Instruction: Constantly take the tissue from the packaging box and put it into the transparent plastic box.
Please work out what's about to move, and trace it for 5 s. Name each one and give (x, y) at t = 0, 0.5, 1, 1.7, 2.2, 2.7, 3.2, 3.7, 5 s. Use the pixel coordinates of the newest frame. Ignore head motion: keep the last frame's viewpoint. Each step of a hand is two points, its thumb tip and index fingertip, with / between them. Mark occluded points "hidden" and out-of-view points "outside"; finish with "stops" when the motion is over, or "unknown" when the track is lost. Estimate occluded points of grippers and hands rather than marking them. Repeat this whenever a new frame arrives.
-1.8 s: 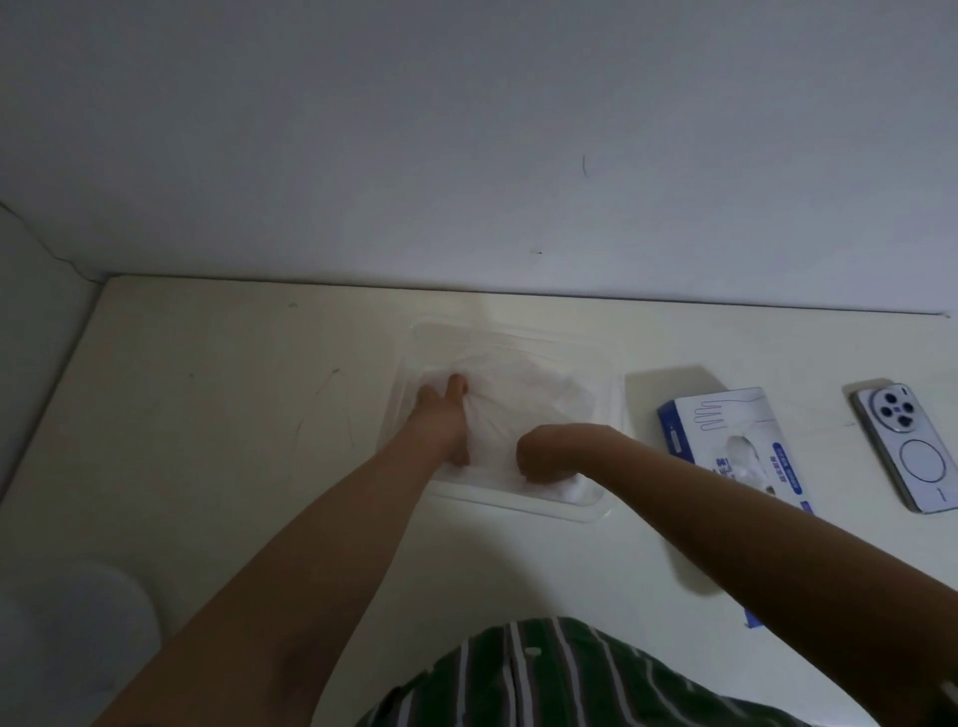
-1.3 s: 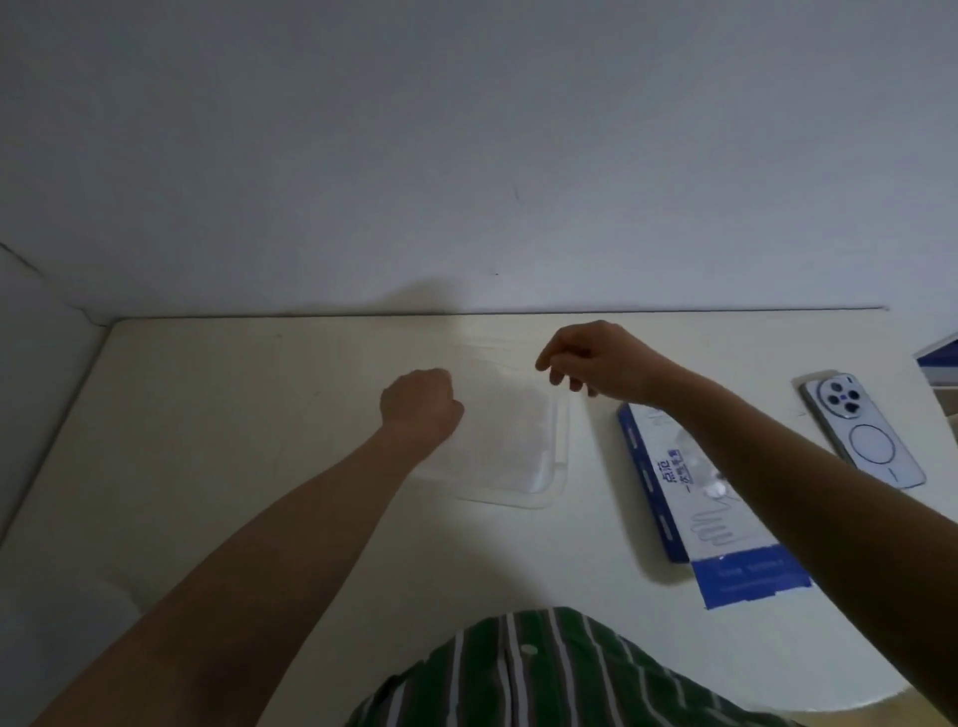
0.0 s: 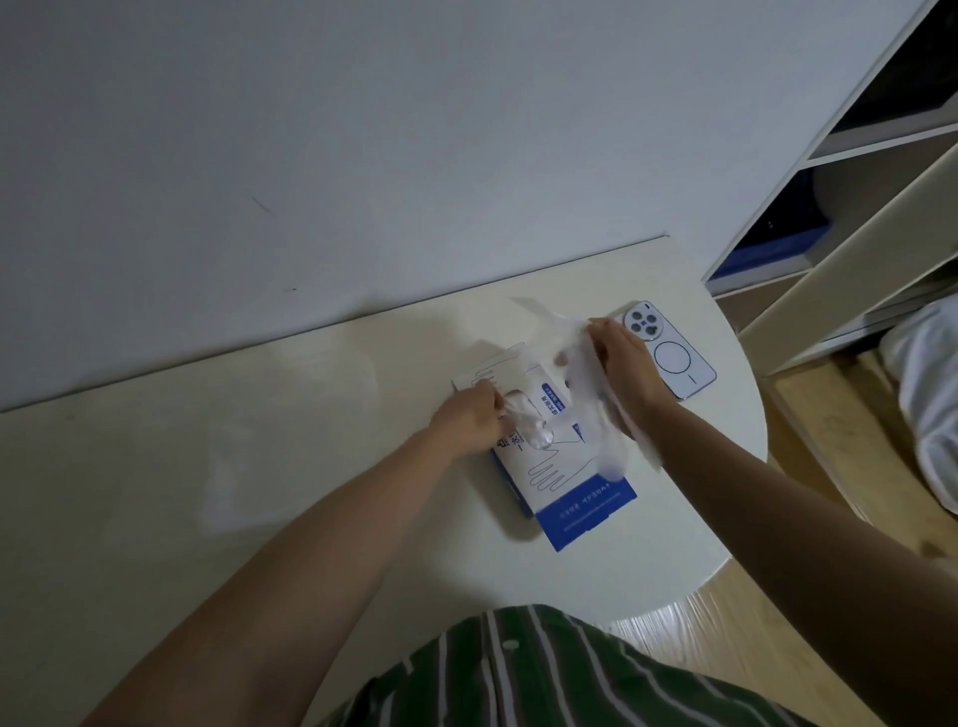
translucent disposable plastic glove: (587, 387) (531, 402) (377, 408) (284, 456) (303, 458) (309, 451) (325, 455) hidden hidden
translucent disposable plastic glove: hidden hidden hidden hidden hidden hidden hidden (514, 410) (534, 410)
left hand: (510, 417)/(495, 402) (503, 358)/(495, 362) (307, 365)/(295, 385) (215, 458)/(217, 412) (280, 496)/(264, 437) (288, 488)/(272, 437) (260, 450)/(252, 435) (443, 372)/(439, 364) (474, 334)/(495, 370)
right hand: (590, 329)/(569, 341) (523, 311)/(481, 322) (424, 305)/(397, 359) (301, 456)/(282, 437) (327, 438)/(336, 410) (349, 491)/(370, 490) (326, 373)/(312, 384) (520, 416)/(515, 392) (553, 364)/(545, 390)

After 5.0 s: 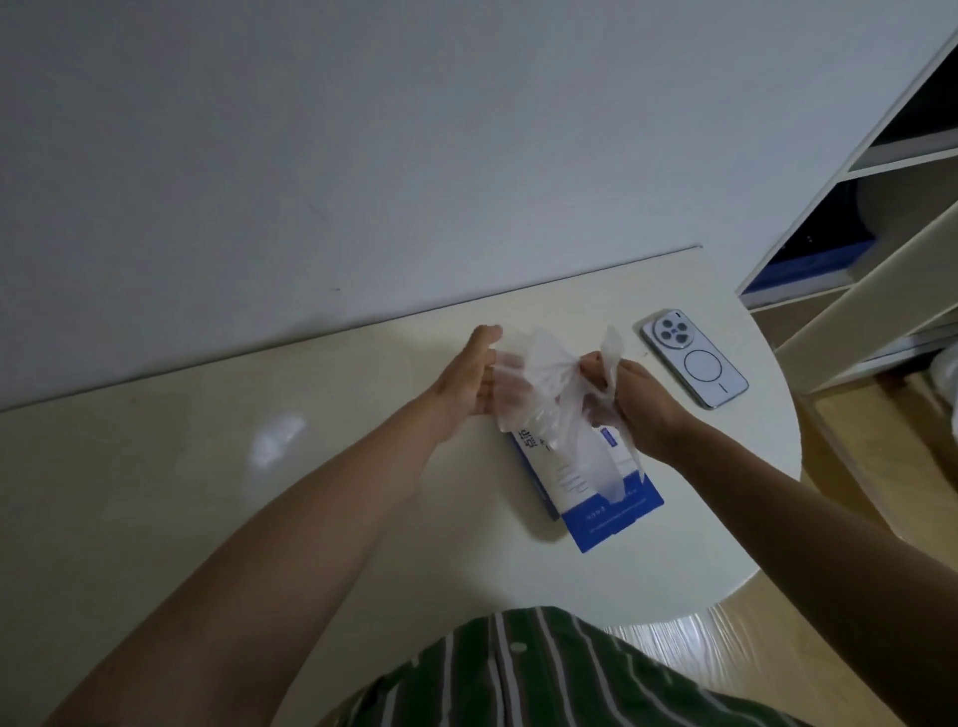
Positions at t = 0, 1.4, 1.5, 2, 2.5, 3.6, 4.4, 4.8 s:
translucent disposable plastic glove: (561, 405) (314, 447) (320, 454) (326, 454) (326, 449) (269, 457) hidden hidden
translucent disposable plastic glove: hidden hidden hidden hidden hidden hidden (560, 385) (592, 386)
left hand: (505, 333)/(524, 368) (262, 443)/(283, 402) (296, 433)/(314, 408) (327, 478)/(302, 419) (314, 480)/(301, 419) (508, 400)/(507, 381) (547, 440)/(523, 382) (516, 376)/(532, 384)
right hand: (580, 363)/(572, 389) (351, 449)/(351, 413) (350, 451)/(348, 414) (328, 423)/(321, 430) (364, 435)/(370, 421) (548, 405)/(543, 397) (593, 336)/(588, 341) (602, 359)/(593, 376)

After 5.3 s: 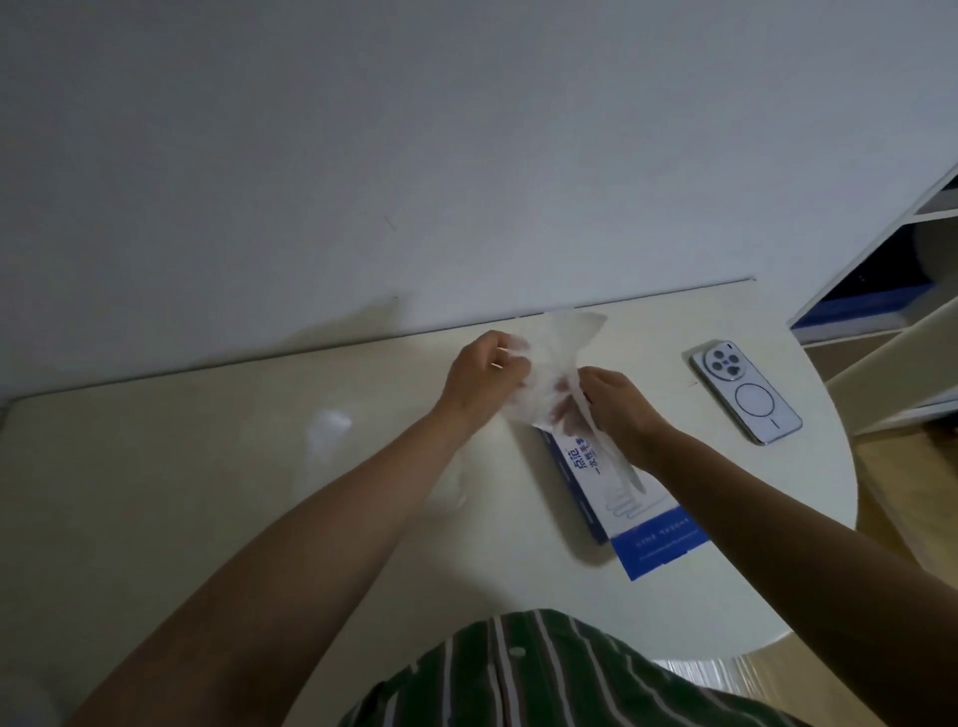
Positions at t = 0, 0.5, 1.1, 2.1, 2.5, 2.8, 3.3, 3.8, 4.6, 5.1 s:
translucent disposable plastic glove: (560, 382) (454, 402) (384, 439) (378, 460) (383, 452) (396, 446) (414, 445) hidden hidden hidden
translucent disposable plastic glove: hidden hidden hidden hidden hidden hidden hidden hidden (653, 393) (631, 433)
left hand: (519, 366)/(529, 356) (420, 362)/(411, 372) (312, 397)/(313, 403) (369, 487)/(360, 419) (364, 492)/(363, 416) (373, 498)/(364, 419) (376, 398)/(375, 403) (579, 427)/(574, 409) (589, 460)/(565, 416) (564, 368)/(582, 400)
right hand: (574, 382)/(555, 402) (466, 380)/(453, 395) (365, 351)/(339, 357) (361, 420)/(353, 422) (383, 431)/(384, 417) (415, 485)/(431, 494) (465, 367)/(444, 378) (594, 445)/(591, 431) (686, 360)/(677, 370) (655, 373)/(642, 380)

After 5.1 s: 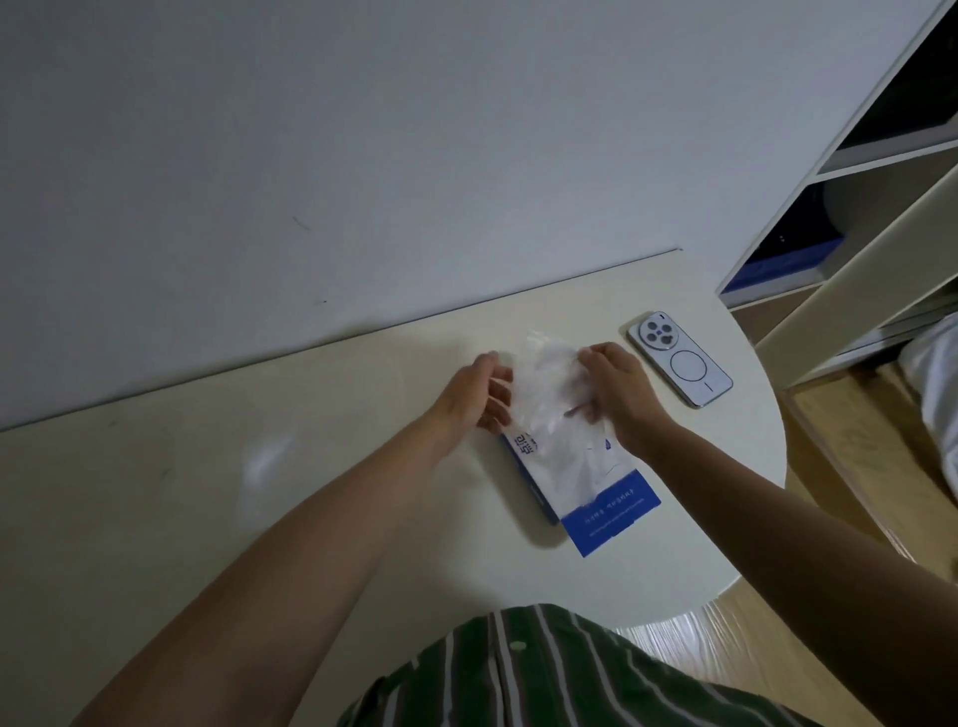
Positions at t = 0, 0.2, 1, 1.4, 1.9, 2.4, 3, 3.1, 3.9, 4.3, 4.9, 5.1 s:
translucent disposable plastic glove: (554, 417) (505, 424) (266, 490) (213, 493) (257, 473) (276, 458) (289, 478) (289, 478) hidden hidden hidden hidden
left hand: (497, 357)/(517, 386) (468, 350)/(484, 364) (237, 408)/(242, 413) (227, 426)/(241, 422) (288, 476)/(296, 434) (307, 519)/(306, 434) (305, 481)/(290, 443) (307, 436)/(305, 427) (540, 444)/(525, 409) (543, 454)/(518, 405) (498, 327)/(521, 365) (485, 359)/(492, 365)
right hand: (584, 352)/(574, 360) (543, 352)/(535, 363) (402, 352)/(387, 336) (313, 453)/(303, 441) (331, 483)/(335, 428) (348, 495)/(367, 495) (321, 446)/(325, 426) (331, 405)/(329, 402) (542, 424)/(542, 422) (577, 364)/(573, 369) (568, 377)/(555, 391) (540, 376)/(525, 387)

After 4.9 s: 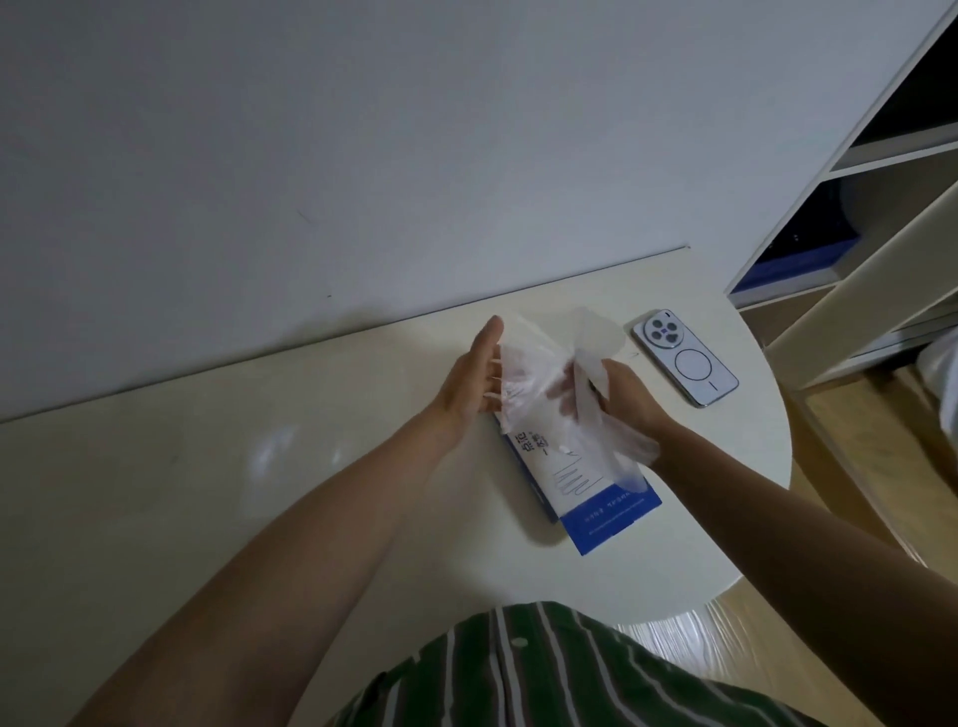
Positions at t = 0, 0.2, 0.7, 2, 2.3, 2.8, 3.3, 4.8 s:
translucent disposable plastic glove: (566, 393) (550, 392) (377, 404) (342, 456) (342, 455) (362, 458) hidden hidden
left hand: (501, 322)/(524, 360) (488, 354)/(495, 360) (291, 387)/(287, 408) (316, 510)/(303, 438) (319, 508)/(299, 430) (368, 369)/(362, 375) (532, 420)/(527, 400) (478, 350)/(492, 353)
right hand: (571, 373)/(558, 387) (542, 372)/(527, 383) (481, 326)/(459, 334) (360, 490)/(367, 407) (373, 480)/(366, 426) (391, 372)/(389, 375) (538, 417)/(528, 401) (537, 334)/(514, 373)

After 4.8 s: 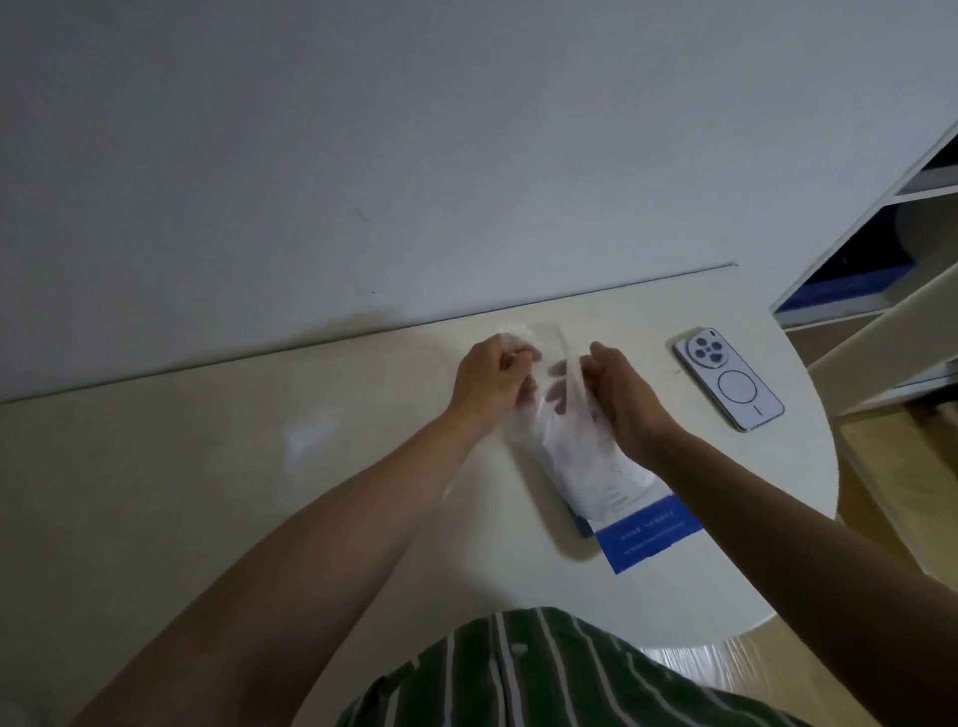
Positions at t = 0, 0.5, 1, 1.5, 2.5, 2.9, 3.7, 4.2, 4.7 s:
translucent disposable plastic glove: (569, 423) (415, 416) (352, 441) (369, 452) (402, 452) hidden hidden hidden hidden
translucent disposable plastic glove: hidden hidden hidden hidden hidden (582, 423) (600, 400) (629, 355) (516, 402)
left hand: (521, 358)/(535, 361) (356, 372)/(359, 387) (289, 413)/(302, 407) (349, 479)/(333, 429) (390, 379)/(389, 384) (563, 418)/(562, 403) (570, 453)/(547, 405) (582, 441)/(554, 412) (474, 344)/(488, 352)
right hand: (585, 346)/(556, 383) (469, 365)/(462, 354) (371, 446)/(354, 424) (383, 484)/(365, 424) (421, 366)/(411, 370) (588, 419)/(582, 416) (637, 359)/(630, 365) (646, 350)/(631, 370) (528, 377)/(531, 409)

